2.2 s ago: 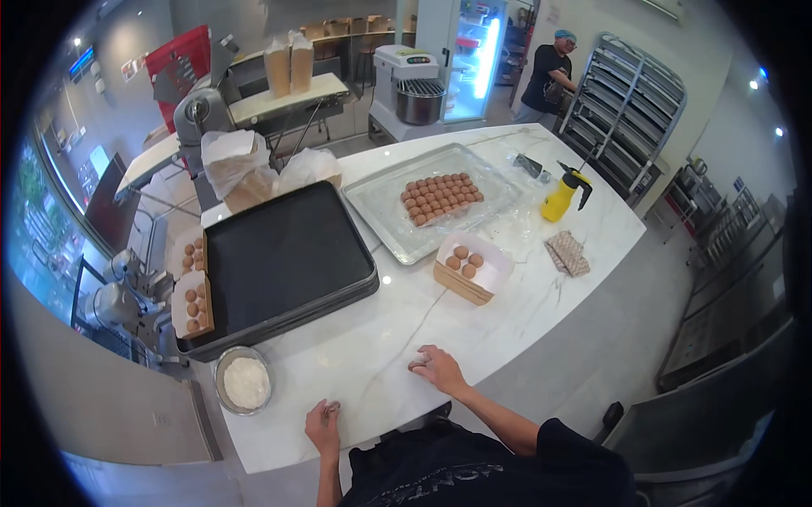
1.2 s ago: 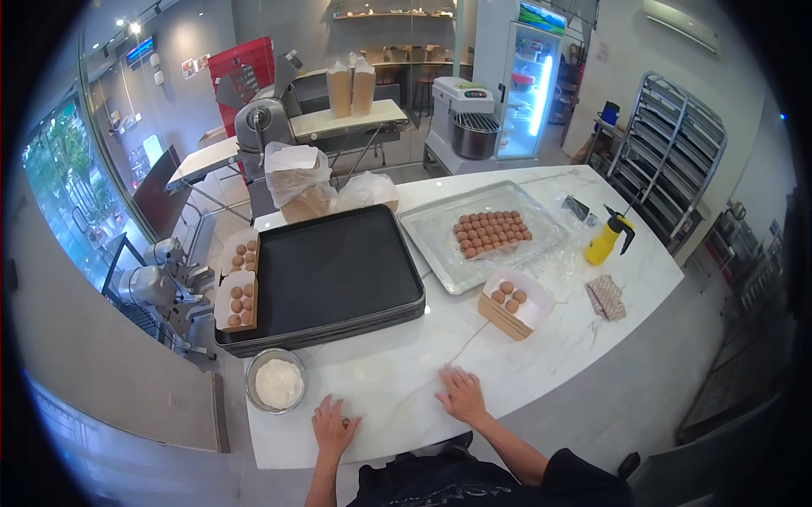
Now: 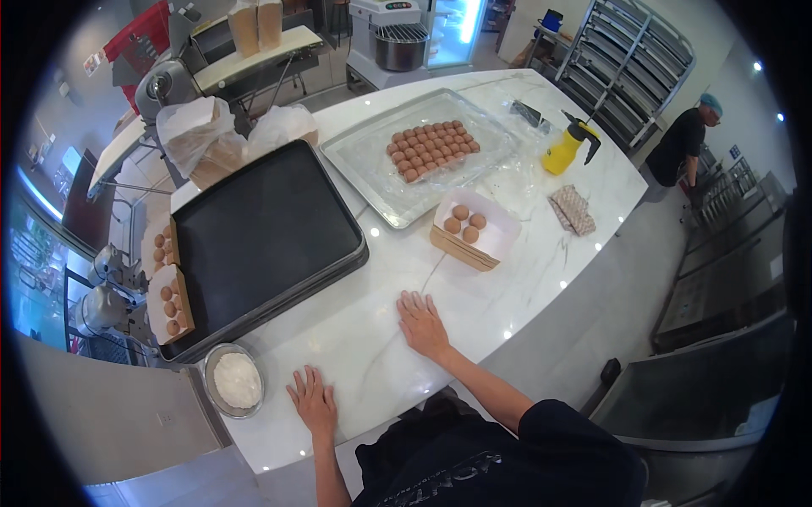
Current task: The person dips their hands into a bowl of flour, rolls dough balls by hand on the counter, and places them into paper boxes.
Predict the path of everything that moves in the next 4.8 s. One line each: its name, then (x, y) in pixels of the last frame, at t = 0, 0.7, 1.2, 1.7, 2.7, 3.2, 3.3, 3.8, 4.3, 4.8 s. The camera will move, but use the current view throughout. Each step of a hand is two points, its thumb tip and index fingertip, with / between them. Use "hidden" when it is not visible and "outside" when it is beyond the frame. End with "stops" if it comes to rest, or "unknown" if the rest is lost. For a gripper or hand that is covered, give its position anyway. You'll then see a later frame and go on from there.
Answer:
left hand: (327, 390)/(314, 372) (329, 396)/(320, 378) (314, 383)/(300, 366) (310, 392)/(296, 377) (318, 402)/(309, 387) (325, 397)/(314, 383) (319, 388)/(306, 373) (319, 392)/(308, 377) (308, 391)/(300, 376) (304, 380)/(292, 366)
right hand: (404, 324)/(401, 301) (414, 339)/(411, 315) (420, 334)/(423, 308) (431, 338)/(436, 312) (435, 348)/(431, 325) (443, 347)/(438, 323) (442, 331)/(438, 306) (442, 333)/(436, 311) (428, 334)/(422, 314) (416, 330)/(409, 313)

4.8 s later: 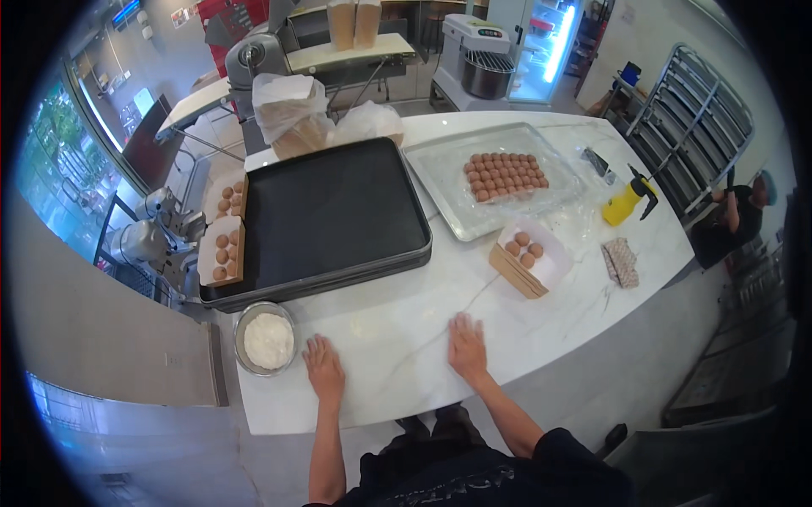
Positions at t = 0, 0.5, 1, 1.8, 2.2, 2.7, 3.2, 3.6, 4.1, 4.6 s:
brown dough ball: hidden hidden hidden hidden hidden (462, 349) (466, 353) (466, 353) (464, 354) (547, 262)
brown dough ball: hidden hidden hidden hidden hidden (329, 384) (335, 388) (331, 386) (325, 391) (384, 375)
left hand: (333, 361)/(325, 345) (350, 382)/(348, 365) (344, 382)/(341, 366) (357, 374)/(352, 357) (356, 370)/(347, 355) (347, 385)/(327, 365) (349, 391)/(329, 372) (344, 392)/(324, 374) (334, 392)/(321, 378) (393, 375)/(378, 364)
right hand: (453, 341)/(452, 324) (453, 360)/(450, 342) (465, 356)/(462, 341) (472, 341)/(468, 327) (481, 337)/(478, 320) (459, 359)/(472, 320) (461, 364)/(466, 339) (463, 365)/(465, 340) (468, 360)/(463, 344) (545, 269)/(549, 250)

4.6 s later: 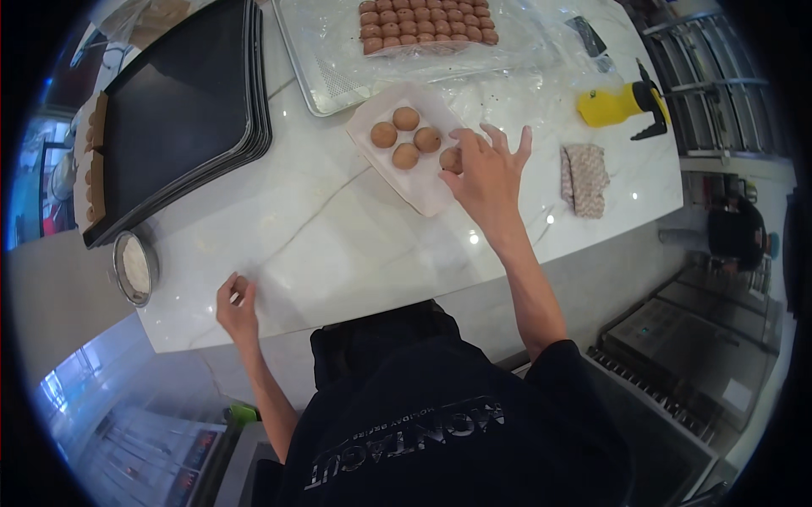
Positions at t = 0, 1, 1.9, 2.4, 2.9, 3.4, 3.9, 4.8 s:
brown dough ball: (240, 286) (295, 271) hidden hidden hidden hidden hidden (252, 266)
left hand: (249, 286)/(233, 274) (273, 292)/(257, 270) (173, 261)/(233, 236) (120, 263)/(170, 201) (108, 257)/(176, 186) (105, 298)/(139, 267) (108, 280)/(184, 253) (126, 272)/(191, 268)
right hand: (449, 169)/(457, 142) (381, 250)/(382, 233) (191, 312)/(182, 273) (151, 290)/(127, 265) (140, 307)/(124, 274) (139, 313)/(115, 279) (166, 348)/(144, 329) (208, 348)/(162, 320)

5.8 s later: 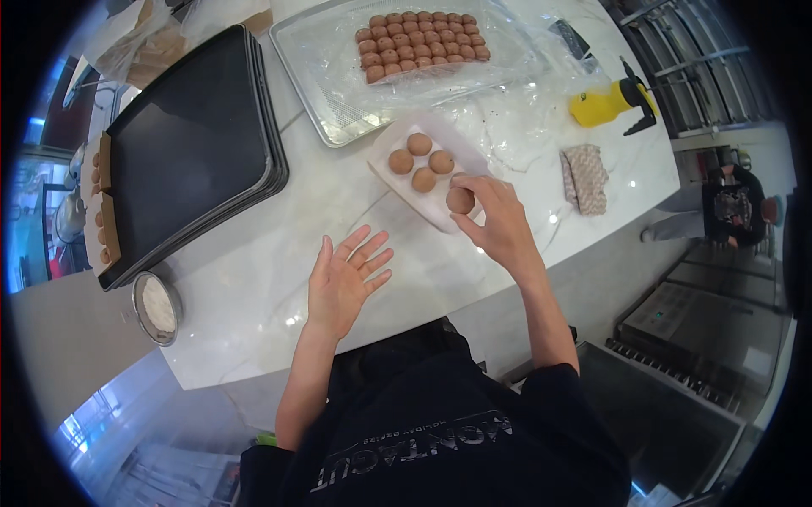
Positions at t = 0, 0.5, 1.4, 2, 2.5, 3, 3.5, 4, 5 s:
brown dough ball: (461, 199) (422, 213) (120, 158) (120, 158) (120, 158) (120, 158) (120, 158) (120, 158) hidden
brown paper box with white lining: (429, 171) (429, 171) (437, 168) (323, 162) (159, 124) (119, 145) stops
left hand: (324, 235)/(369, 227) (358, 227)/(377, 216) (333, 277)/(350, 261) (205, 350)/(193, 346) (195, 344)/(182, 338) (198, 348)/(185, 341) (194, 346)/(183, 340) (191, 348)/(180, 342) (292, 266)/(267, 229)
right hand: (454, 220)/(454, 191) (441, 208)/(449, 199) (478, 144)/(483, 140) (373, 146)/(378, 139) (172, 113)/(182, 103) (130, 147)/(138, 122) (171, 335)/(163, 301) (292, 291)/(293, 249) (316, 270)/(306, 215)

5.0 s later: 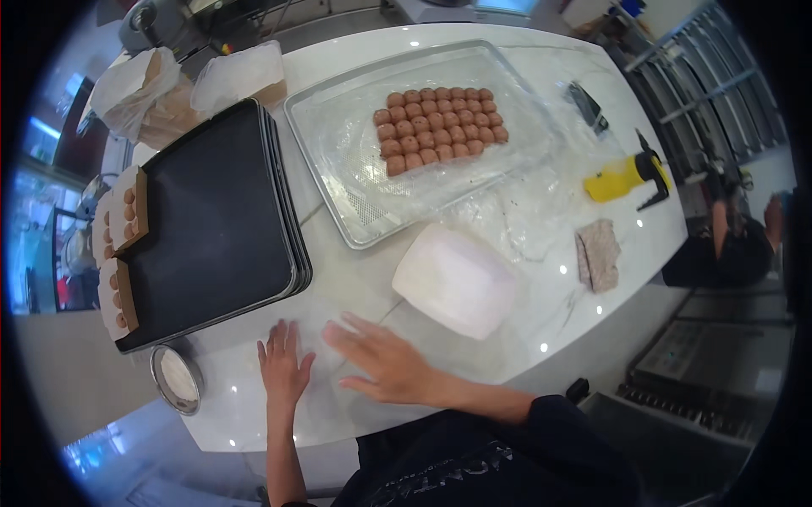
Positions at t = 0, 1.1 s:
left hand: (313, 355)/(288, 320) (395, 169)/(379, 182)
right hand: (344, 374)/(334, 325) (455, 161)/(454, 154)

